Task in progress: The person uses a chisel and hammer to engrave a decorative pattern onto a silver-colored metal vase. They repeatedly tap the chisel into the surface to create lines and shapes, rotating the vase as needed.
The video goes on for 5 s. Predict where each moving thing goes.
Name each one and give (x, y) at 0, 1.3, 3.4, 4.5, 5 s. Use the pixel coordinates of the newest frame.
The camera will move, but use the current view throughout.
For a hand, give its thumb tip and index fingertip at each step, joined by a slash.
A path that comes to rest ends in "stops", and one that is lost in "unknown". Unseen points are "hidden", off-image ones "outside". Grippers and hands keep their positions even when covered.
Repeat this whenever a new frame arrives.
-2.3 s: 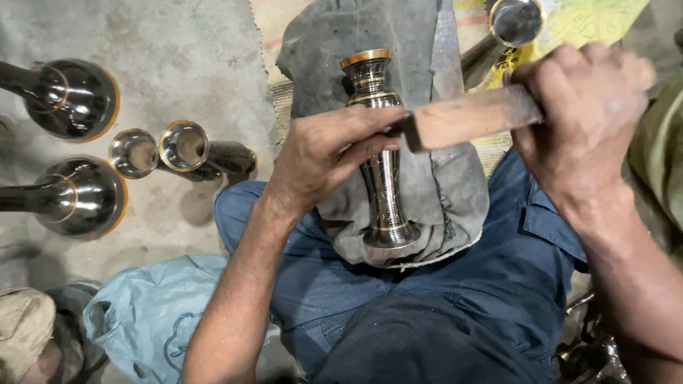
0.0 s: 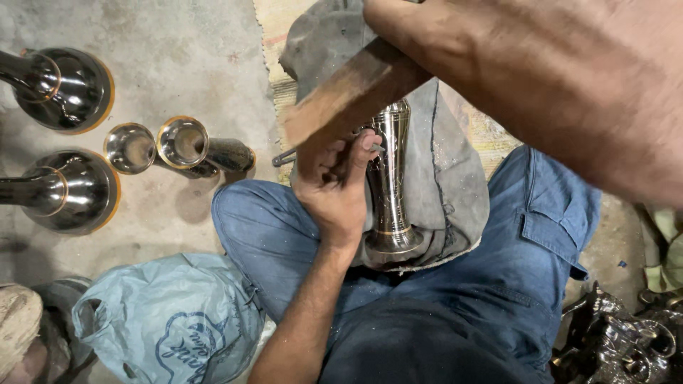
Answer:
thin metal chisel: (347, 142) (393, 118) (347, 117) (344, 131) (357, 120)
wooden block mallet: hidden (498, 111) hidden hidden (347, 41)
left hand: (368, 139)/(350, 141) (395, 143)/(404, 102) (368, 131)/(351, 114) (369, 133)/(349, 134) (381, 132)/(364, 127)

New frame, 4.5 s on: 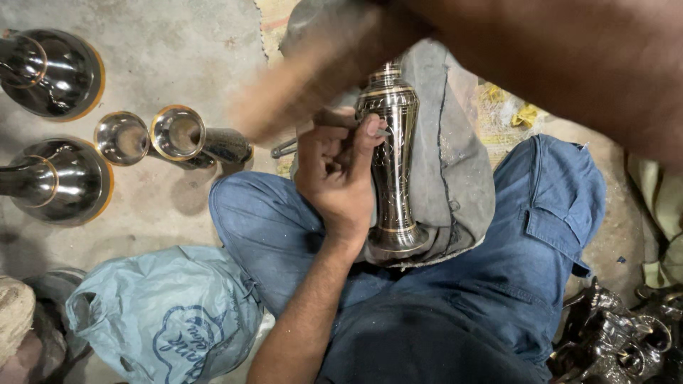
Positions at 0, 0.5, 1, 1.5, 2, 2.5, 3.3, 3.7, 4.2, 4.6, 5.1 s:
thin metal chisel: (346, 122) (359, 111) (374, 104) (296, 95) (385, 90) (404, 115) (393, 98) (372, 81) (335, 101) (328, 126) (371, 92)
wooden block mallet: hidden (349, 27) (357, 40) (367, 57) (454, 54) (513, 108) (517, 80) (496, 32) (355, 28) (380, 33) (409, 39)
left hand: (371, 124)/(350, 125) (384, 123)/(366, 118) (390, 127)/(372, 110) (315, 100)/(300, 77) (381, 114)/(387, 65) (394, 136)/(415, 102) (388, 122)/(400, 78) (373, 110)/(368, 65) (352, 109)/(329, 98) (356, 125)/(328, 132) (381, 111)/(371, 92)

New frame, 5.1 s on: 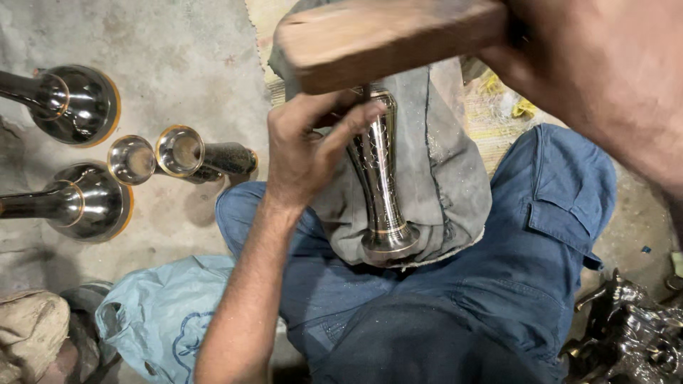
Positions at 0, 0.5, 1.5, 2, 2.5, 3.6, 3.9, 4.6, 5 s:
thin metal chisel: (366, 96) (412, 119) (402, 131) (332, 77) (409, 87) (372, 71) (347, 78) (393, 88) (407, 119)
wooden block mallet: (400, 41) (514, 113) (485, 131) (387, 67) (478, 64) (452, 40) (420, 12) (515, 62) (514, 116)
left hand: (378, 114)/(367, 96) (403, 140)/(421, 106) (387, 148)/(403, 119) (345, 100)/(331, 61) (404, 111)/(414, 70) (375, 95)/(366, 58) (354, 103)/(339, 68) (385, 117)/(387, 76) (398, 137)/(414, 108)
right hand: (476, 52)/(493, 18) (511, 75)/(541, 78) (468, 103)/(490, 76) (369, 110)/(361, 44) (467, 105)/(490, 70) (482, 75)/(501, 32) (481, 51)/(503, 15) (509, 93)/(523, 74) (498, 129)/(518, 117)

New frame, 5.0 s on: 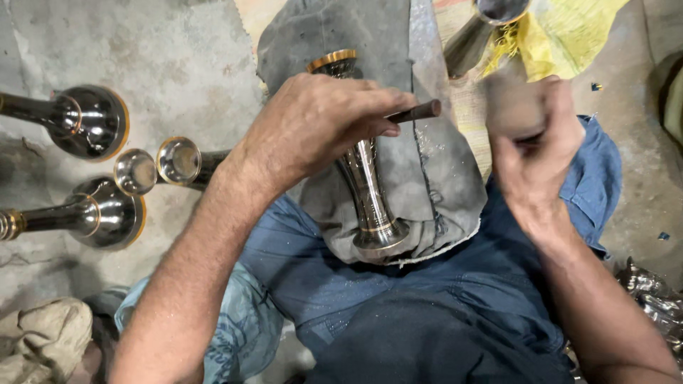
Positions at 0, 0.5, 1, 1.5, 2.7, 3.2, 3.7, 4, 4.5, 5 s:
thin metal chisel: (403, 115) (389, 87) (401, 101) (396, 102) (332, 94) (320, 115) (352, 97) (363, 86) (382, 86) (383, 89)
wooden block mallet: (516, 105) (512, 100) (543, 92) (506, 103) (386, 21) (409, 20) (429, 20) (441, 19) (510, 29) (511, 55)
left hand: (394, 134)/(410, 103) (383, 113)/(394, 73) (392, 123)/(408, 85) (386, 124)/(401, 87) (345, 107)/(323, 74) (339, 116)/(318, 109) (366, 111)/(347, 86) (374, 105)/(356, 72) (385, 118)/(377, 77) (381, 119)/(381, 73)
right hand: (501, 119)/(520, 105) (500, 107)/(522, 97) (500, 102)/(528, 92) (503, 103)/(527, 80) (471, 25)/(490, 8) unknown

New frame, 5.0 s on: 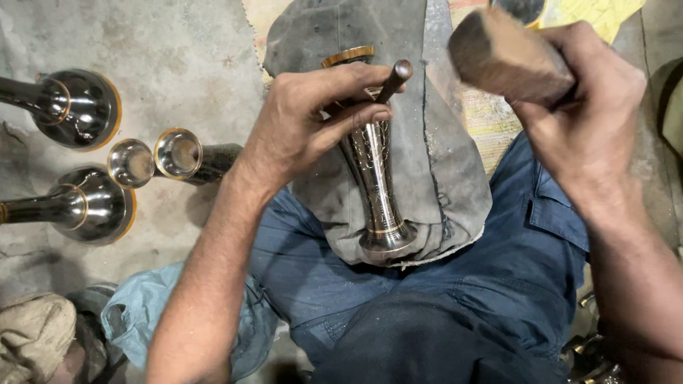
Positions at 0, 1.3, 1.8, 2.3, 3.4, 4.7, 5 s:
thin metal chisel: (388, 89) (339, 90) (321, 114) (297, 153) (309, 94) (333, 72) (363, 69)
wooden block mallet: (514, 62) hidden hidden hidden (382, 80) outside (423, 19)
left hand: (385, 119)/(388, 73) (356, 116)/(337, 81) (343, 120)/(325, 108) (310, 147)/(291, 140) (332, 103)/(308, 84) (349, 92)/(327, 62) (369, 93)/(358, 57)

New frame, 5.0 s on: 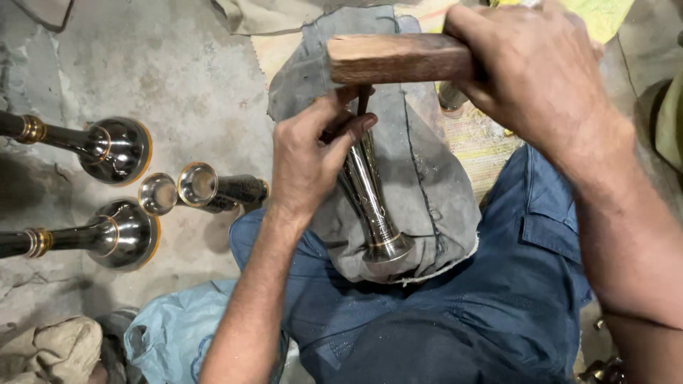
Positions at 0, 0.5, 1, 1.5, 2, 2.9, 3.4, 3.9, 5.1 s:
thin metal chisel: (363, 103) (391, 111) (401, 134) (400, 153) (358, 134) (324, 152) (326, 152) (341, 120) (387, 104)
wooden block mallet: (414, 59) (486, 95) (483, 139) (466, 159) (477, 161) (332, 107) (357, 69) (376, 40) (465, 84)
left hand: (370, 124)/(358, 94) (387, 137)/(392, 96) (392, 149)/(409, 120) (373, 152)/(409, 137) (367, 142)/(372, 119) (341, 138)/(320, 126) (341, 145)/(322, 134) (354, 132)/(333, 111) (387, 132)/(381, 95)
right hand: (464, 71)/(470, 41) (461, 113)/(491, 110) (466, 146)/(481, 145) (465, 135)/(484, 144) (468, 128)/(490, 127) (403, 71)/(396, 31) unknown

